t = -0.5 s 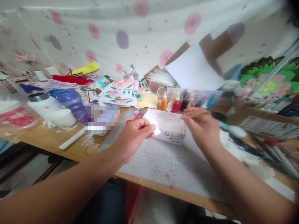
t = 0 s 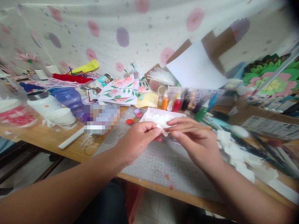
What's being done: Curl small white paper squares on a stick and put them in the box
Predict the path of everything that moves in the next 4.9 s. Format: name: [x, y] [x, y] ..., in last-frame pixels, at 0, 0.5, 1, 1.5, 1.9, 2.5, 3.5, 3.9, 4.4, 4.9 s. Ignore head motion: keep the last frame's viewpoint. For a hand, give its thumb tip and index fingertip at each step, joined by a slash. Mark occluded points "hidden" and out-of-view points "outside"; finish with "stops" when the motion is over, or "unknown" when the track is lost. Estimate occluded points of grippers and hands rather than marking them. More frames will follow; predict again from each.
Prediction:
thin wooden stick: [188, 130] [189, 127] [195, 114] [185, 133] [187, 127] [191, 132] [192, 133] [193, 132] [191, 131] [195, 132]
small stack of white paper squares: [162, 130] [163, 131] [161, 130] [158, 132] [162, 132] [154, 133] [156, 136] [158, 138] [157, 134] [159, 134]
left hand: [163, 129]/[162, 138] [164, 132]/[163, 140] [159, 132]/[157, 138] [160, 132]/[159, 139] [164, 135]/[161, 130] [161, 132]/[159, 139] [163, 131]/[162, 142] [165, 137]/[162, 146] [166, 139]/[161, 140] [162, 133]/[159, 135]
right hand: [171, 133]/[167, 134] [174, 129]/[172, 132] [182, 118]/[181, 121] [169, 136]/[164, 138] [173, 130]/[171, 134] [175, 134]/[173, 134] [175, 137]/[172, 135] [176, 135]/[175, 133] [173, 134]/[169, 137] [177, 137]/[175, 136]

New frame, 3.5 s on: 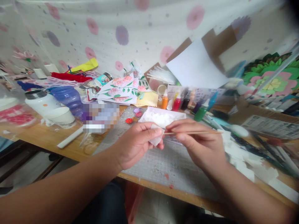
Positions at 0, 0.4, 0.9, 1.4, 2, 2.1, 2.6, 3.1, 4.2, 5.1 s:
small stack of white paper squares: [156, 135] [158, 137] [157, 133] [159, 133] [162, 138] [162, 138] [162, 140] [161, 140] stops
left hand: [163, 130]/[162, 142] [165, 137]/[162, 145] [167, 139]/[161, 139] [162, 133]/[159, 135] [163, 138]/[162, 139] [164, 138]/[163, 139] [164, 138]/[162, 144] [165, 138]/[162, 146] [164, 139]/[161, 146] [164, 135]/[160, 145]

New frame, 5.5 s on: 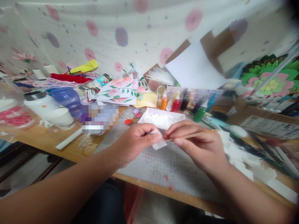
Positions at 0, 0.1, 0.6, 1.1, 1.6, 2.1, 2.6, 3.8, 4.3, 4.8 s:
thin wooden stick: [192, 136] [191, 135] [190, 135] [187, 126] [189, 122] [193, 117] [203, 110] [273, 165] [200, 132] [176, 137]
small stack of white paper squares: [158, 140] [158, 140] [158, 138] [162, 132] [164, 127] [147, 116] hidden hidden hidden hidden
small stack of white paper squares: hidden hidden hidden hidden hidden hidden hidden [248, 165] [175, 143] [157, 140]
left hand: [161, 135]/[155, 145] [161, 135]/[156, 144] [161, 135]/[157, 140] [166, 137]/[158, 134] [160, 126]/[159, 129] [148, 116]/[149, 117] [151, 123]/[157, 126] [163, 134]/[164, 130] [178, 154]/[170, 150] [158, 139]/[157, 137]
right hand: [172, 140]/[168, 142] [172, 140]/[168, 142] [171, 139]/[169, 144] [170, 130]/[170, 135] [174, 124]/[174, 129] [181, 116]/[180, 120] [191, 109]/[189, 111] [254, 168]/[250, 170] [182, 140]/[181, 143] [167, 143]/[164, 140]

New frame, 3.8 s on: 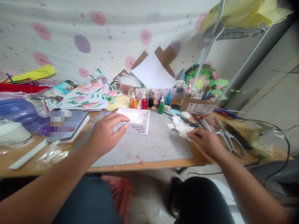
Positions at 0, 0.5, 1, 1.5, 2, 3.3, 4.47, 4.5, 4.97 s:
thin wooden stick: [194, 129] [142, 115] [134, 124] [136, 123] [136, 121] hidden [129, 145] stops
small stack of white paper squares: [186, 134] [133, 127] [124, 131] [124, 134] [125, 133] [126, 137] [127, 134] [128, 133] [116, 130]
left hand: [127, 124]/[129, 122] [136, 134]/[132, 134] [125, 130]/[125, 129] [122, 136]/[125, 129] [126, 138]/[126, 134] [126, 131]/[125, 135] [125, 132]/[124, 135] [124, 131]/[122, 134] [120, 129]/[119, 131]
right hand: [188, 135]/[188, 137] [135, 123]/[136, 126] [130, 130]/[127, 128] [131, 129]/[128, 130] [133, 126]/[131, 127] [129, 134]/[129, 139] [133, 135]/[133, 140] [133, 137]/[133, 141] [139, 146]/[135, 150]

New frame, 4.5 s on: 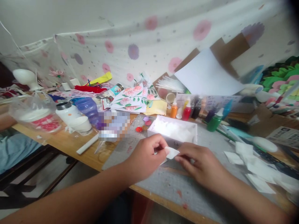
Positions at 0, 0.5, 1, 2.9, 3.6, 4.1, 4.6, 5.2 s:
thin wooden stick: [174, 169] [174, 169] hidden [192, 156] [199, 148] [205, 142] [207, 147] [204, 143]
small stack of white paper squares: [171, 152] [159, 146] [158, 145] [168, 159] [167, 153] [174, 153] [177, 151] [178, 153]
left hand: [168, 150]/[166, 153] [165, 147]/[162, 148] [165, 143]/[165, 147] [171, 160]/[170, 163] [172, 160]/[170, 159] [167, 151]/[174, 156] [177, 146]/[176, 155] [179, 150]/[174, 156]
right hand: [177, 159]/[177, 165] [181, 171]/[176, 176] unknown

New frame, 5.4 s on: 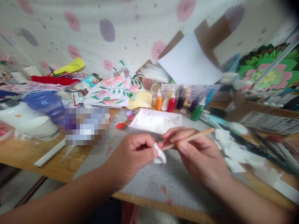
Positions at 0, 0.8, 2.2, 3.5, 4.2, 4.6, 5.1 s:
thin wooden stick: [188, 139] [186, 144] [186, 146] [188, 143] [197, 122] [183, 149] [192, 121]
small stack of white paper squares: [160, 154] [159, 151] [159, 154] [159, 152] [156, 147] [157, 145] [160, 146]
left hand: [160, 151]/[155, 159] [159, 148]/[154, 154] [159, 151]/[154, 158] [160, 151]/[156, 158] [155, 147]/[151, 154] [161, 146]/[156, 155] [158, 148]/[150, 155]
right hand: [179, 146]/[176, 146] [171, 147]/[165, 151] [170, 148]/[163, 152] [173, 145]/[168, 150] [184, 123]/[182, 122] [168, 150]/[161, 152] [180, 124]/[178, 126]

